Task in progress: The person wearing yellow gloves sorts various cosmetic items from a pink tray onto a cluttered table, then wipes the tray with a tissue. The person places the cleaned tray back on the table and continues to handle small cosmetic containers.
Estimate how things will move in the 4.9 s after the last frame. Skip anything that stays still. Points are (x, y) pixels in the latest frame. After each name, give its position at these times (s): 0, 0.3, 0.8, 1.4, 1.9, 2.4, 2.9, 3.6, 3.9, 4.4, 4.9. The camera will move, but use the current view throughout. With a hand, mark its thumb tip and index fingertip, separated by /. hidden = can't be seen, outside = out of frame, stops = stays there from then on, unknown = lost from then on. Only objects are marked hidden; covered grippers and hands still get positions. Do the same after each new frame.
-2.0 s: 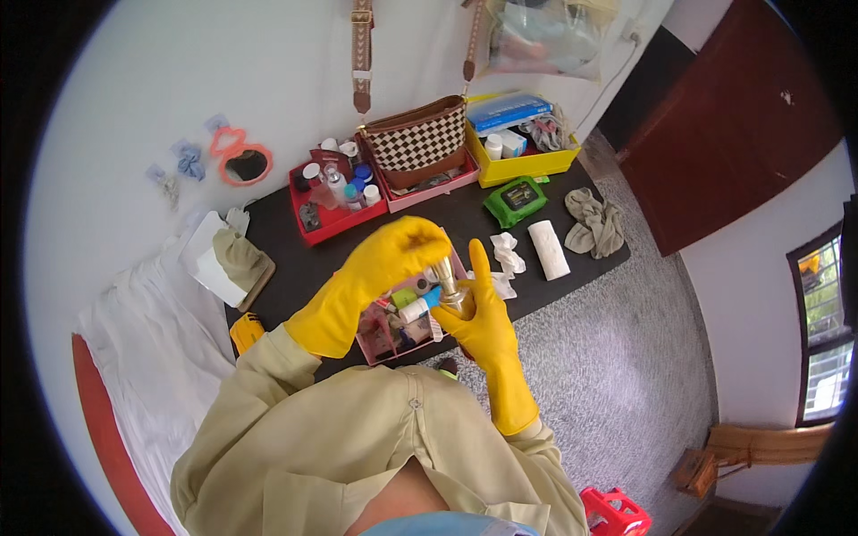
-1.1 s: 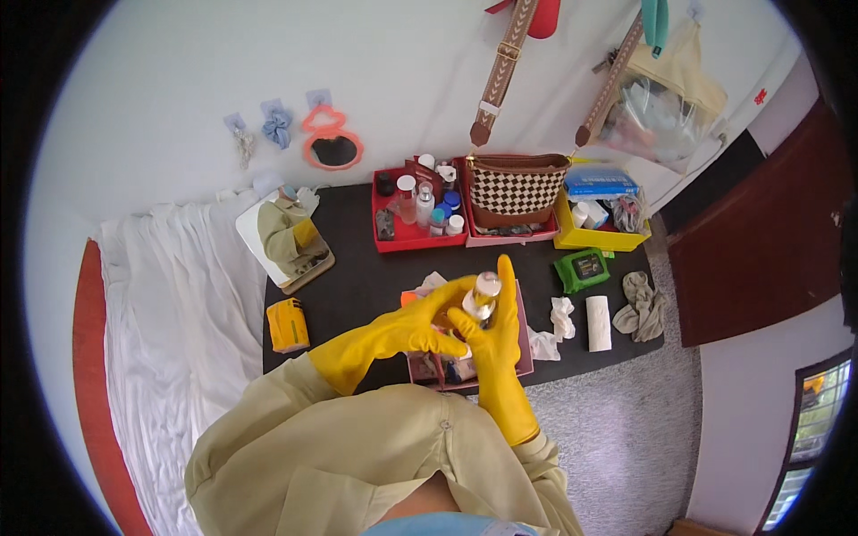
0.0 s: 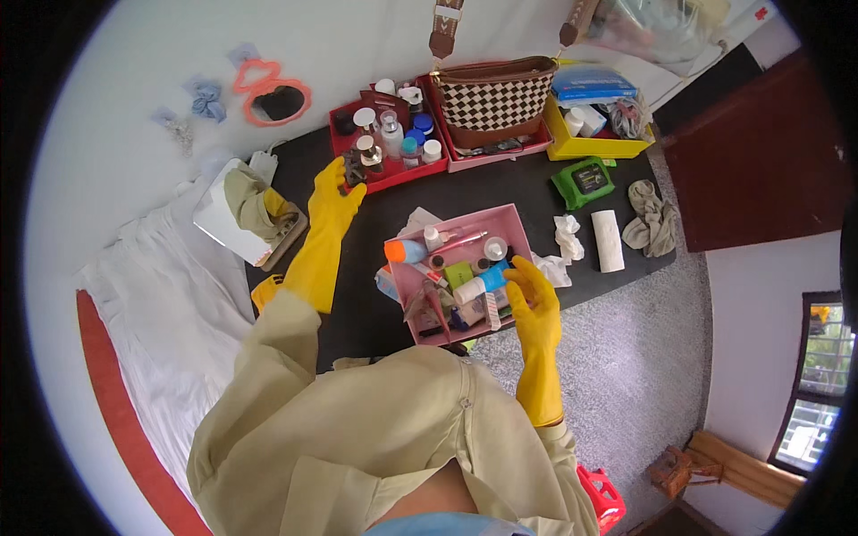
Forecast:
brown cosmetic tube: (420, 306) (420, 306) (416, 292) (321, 124) (358, 119) (368, 103) (352, 101) stops
translucent pink bottle: (438, 310) (438, 310) (437, 306) (397, 154) (404, 155) (393, 157) stops
blue tube with white cap: (483, 283) (483, 283) (483, 283) (483, 283) (483, 283) (483, 283) (483, 283) (491, 274) (500, 270) (452, 242) (428, 205)
slim pale lipstick case: (492, 311) (492, 311) (492, 311) (492, 311) (492, 311) (492, 311) (492, 311) (512, 289) (554, 283) (499, 231) (478, 199)
small dark-capped vial: (481, 265) (481, 265) (481, 265) (481, 265) (481, 265) (481, 265) (481, 265) (479, 260) (478, 258) (408, 231) (364, 149)
left hand: (362, 187)/(341, 162) (403, 281)/(403, 250) (415, 303)/(408, 294) (313, 126)/(312, 121) (352, 117)/(350, 117) (359, 109)/(355, 98) (372, 139)/(373, 121) (481, 285)/(496, 252) (479, 288)/(484, 250) (426, 249)/(423, 225) (370, 156)/(366, 141)
right hand: (511, 287)/(519, 263) (518, 287)/(523, 264) (442, 323)/(436, 320) (431, 147)/(426, 135) (414, 161)/(415, 152) (505, 202)/(507, 185) (524, 307)/(535, 283) (510, 285)/(518, 281) (558, 293)/(561, 275) (468, 226)/(467, 220) (443, 197)/(451, 187)

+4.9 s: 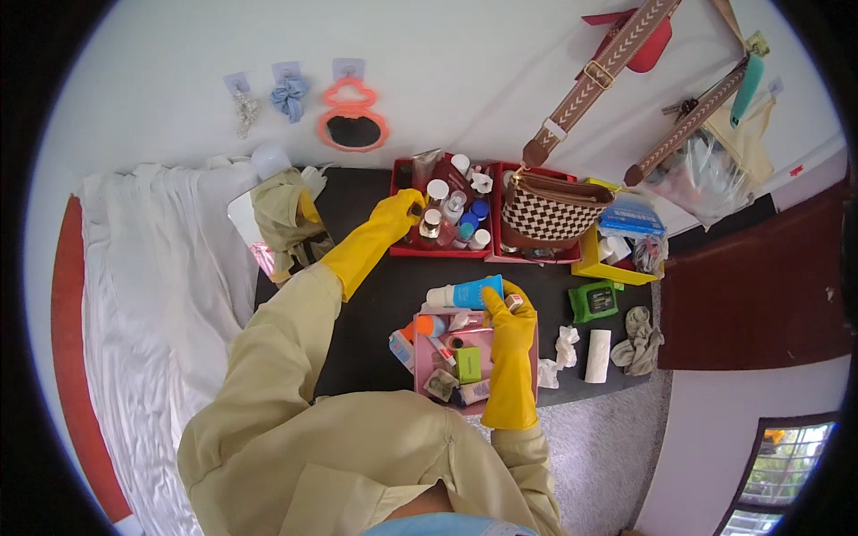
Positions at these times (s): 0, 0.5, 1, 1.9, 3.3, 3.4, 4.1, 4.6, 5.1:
blue tube with white cap: (468, 292) (413, 169) (399, 183) (401, 170) stops
slim pale lipstick case: (513, 301) (450, 173) (436, 181) (413, 195) (407, 203) stops
light blue bottle with orange cap: (429, 324) (429, 324) (429, 324) (429, 324) (432, 318) (431, 315) (432, 318) (379, 277) (388, 271)
white spray bottle: (459, 320) (459, 320) (459, 320) (459, 320) (459, 320) (459, 316) (465, 314) (414, 257) (414, 280)
small beige bottle with black cap: (457, 343) (457, 343) (457, 343) (457, 343) (457, 343) (453, 338) (427, 305) (410, 283) hidden
left hand: (418, 219)/(419, 202) (405, 223)/(409, 206) (358, 230)/(358, 215) (398, 196)/(404, 185) (418, 322)/(429, 310) (421, 317)/(427, 306) (419, 324)/(428, 307) (366, 279)/(362, 266) (426, 307)/(432, 292)
right hand: (485, 291)/(492, 282) (424, 169)/(437, 152) (404, 176)/(403, 168) (439, 208)/(440, 176) (447, 346)/(470, 322) (435, 330)/(457, 309) (460, 320)/(472, 307) (416, 262)/(425, 251) (509, 292)/(511, 278)

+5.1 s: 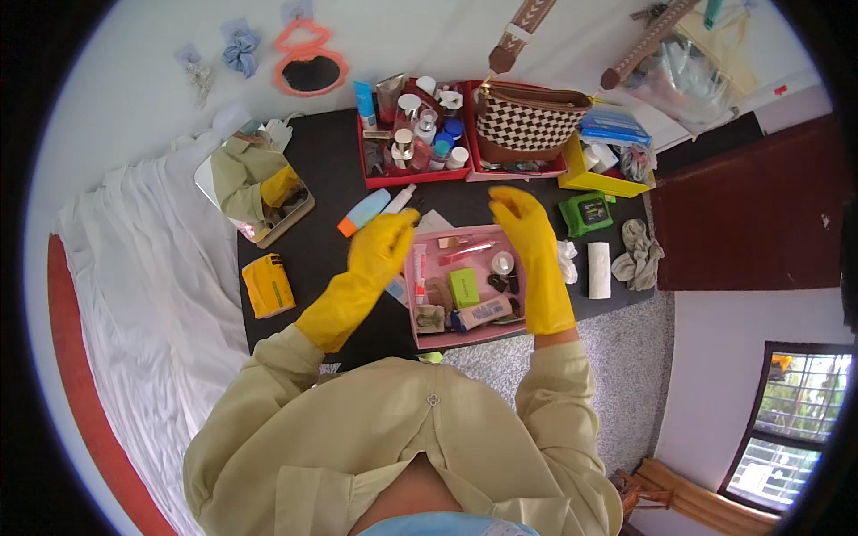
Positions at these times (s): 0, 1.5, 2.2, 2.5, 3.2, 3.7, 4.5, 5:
pink cosmetic tube: (466, 251) (372, 203) (417, 198) (423, 181) (359, 164) hidden hidden hidden
small round clear jar: (501, 263) (451, 197) stops
small beige concealer bottle: (452, 243) (367, 240) (370, 235) (370, 228) (370, 235) stops
small lime green box: (464, 287) (464, 287) (464, 287) (464, 287) (464, 287) (464, 287) (458, 268) (386, 224)
pale pink tube with dark blue cap: (480, 314) (480, 314) (480, 314) (480, 314) (480, 314) (480, 314) (454, 294) (464, 287)
left hand: (410, 232)/(413, 215) (354, 226)/(351, 218) (374, 239)/(376, 223) (377, 230)/(374, 210) (344, 163)/(344, 162) (381, 136)/(378, 125) (439, 273)/(452, 255) (382, 245)/(381, 204)
right hand: (495, 206)/(495, 192) (453, 201)/(459, 184) (436, 187)/(439, 177) (448, 178)/(446, 170) (414, 198)/(416, 178) (535, 259)/(539, 245) (468, 310)/(470, 287) (473, 307)/(479, 284)

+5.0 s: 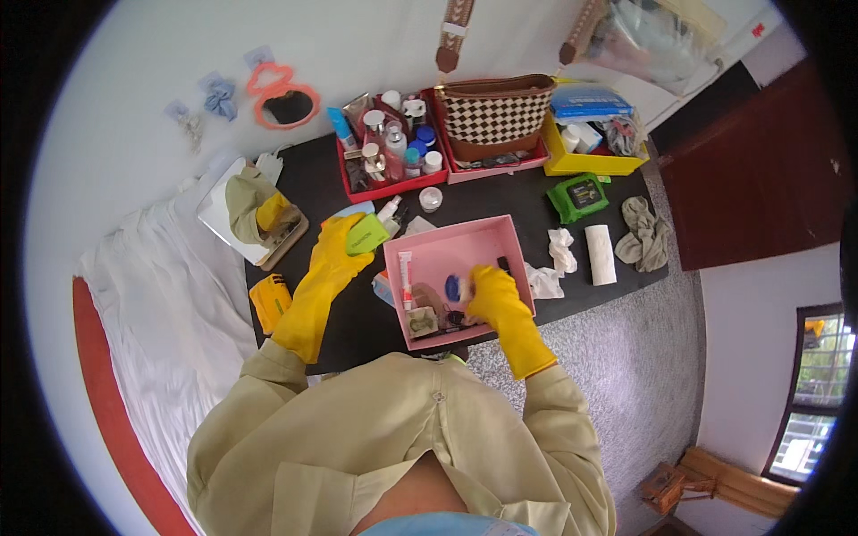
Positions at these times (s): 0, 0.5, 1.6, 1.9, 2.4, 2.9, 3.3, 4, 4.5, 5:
pink tray: (457, 281) (457, 281) (457, 281) (457, 281) (457, 281) (457, 281) (460, 280) (482, 301) (489, 306) (489, 308)
small lime green box: (366, 234) (344, 273) (335, 273) stops
pale pink tube with dark blue cap: (459, 288) (417, 171) (402, 216) stops
white labelled sachet: hidden hidden hidden hidden (469, 291) (357, 248) (364, 258) stops
small grey-green square case: (422, 320) (422, 320) (422, 320) (422, 320) (422, 320) (422, 320) (422, 320) (393, 275) (379, 293) (379, 293)
left hand: (368, 255)/(362, 216) (345, 292)/(337, 258) (480, 313)/(477, 301) (454, 271)/(455, 254) (368, 288)/(366, 264) (357, 252)/(351, 233) (415, 299)/(418, 278) (388, 281)/(379, 275) (492, 300)/(502, 287) (518, 314)/(527, 306)
right hand: (469, 307)/(474, 284) (414, 196)/(428, 166) (508, 310)/(515, 291) (487, 321)/(502, 313) (474, 287)/(480, 282) (465, 231)/(473, 206) (529, 304)/(531, 296) (544, 342)/(546, 334) (553, 342)/(553, 335) (551, 351)/(556, 341)

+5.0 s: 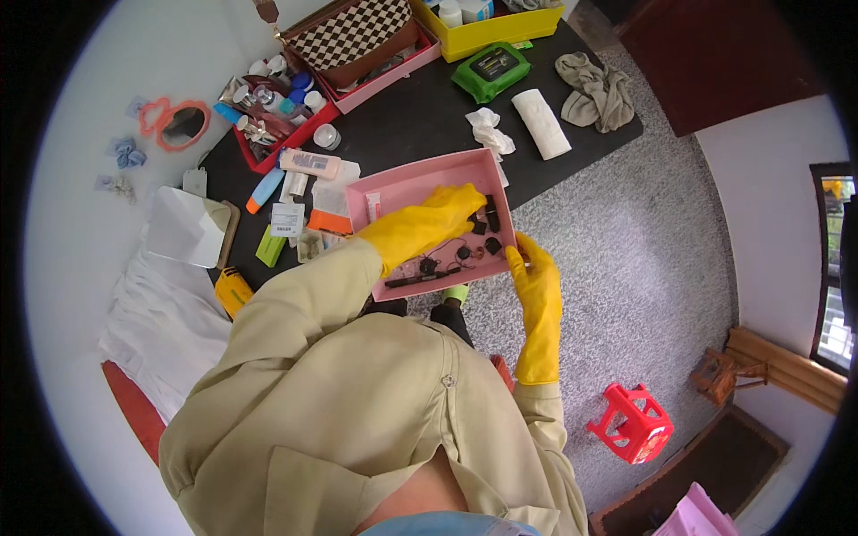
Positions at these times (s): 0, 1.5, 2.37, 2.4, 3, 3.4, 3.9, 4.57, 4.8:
brown checkered handbag: (351, 35) (351, 35) (359, 24) (359, 25) (369, 33) (371, 30) (377, 28) (358, 27) (366, 33)
left hand: (467, 218)/(476, 207) (437, 269)/(435, 264) (332, 46)/(335, 35) (333, 48)/(337, 37) (339, 59)/(346, 49) (343, 55)/(346, 43) (354, 61)/(353, 47) (322, 54)/(320, 38) outside
right hand: (510, 249)/(516, 237) (516, 237)/(523, 225) outside outside (393, 4)/(402, 2) outside outside (397, 14)/(395, 3) (408, 32)/(396, 15)

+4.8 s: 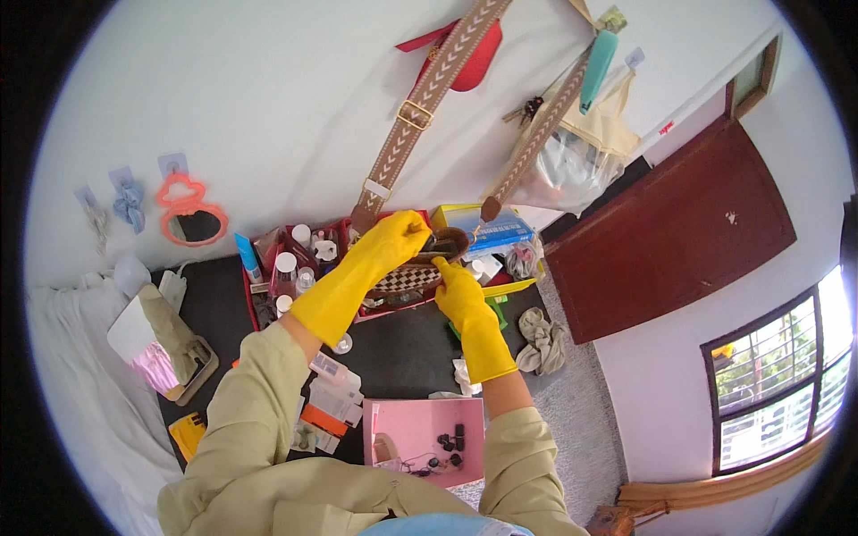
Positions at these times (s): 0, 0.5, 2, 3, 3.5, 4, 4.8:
brown checkered handbag: (413, 269) (408, 266) (397, 256) stops
silver pill blister pack: hidden hidden (400, 469) (431, 469) (426, 462) (630, 353) hidden
left hand: (421, 235)/(419, 230) (422, 242)/(414, 238) (416, 404)/(424, 392) (399, 438)/(392, 432) (397, 425)/(393, 431) (380, 408)/(374, 398) (381, 414)/(378, 392)
right hand: (442, 282)/(437, 259) (437, 285)/(433, 257) (503, 432)/(509, 420) (418, 455)/(410, 436) (415, 454)/(410, 457) (493, 427)/(487, 413) (363, 410)/(367, 410)

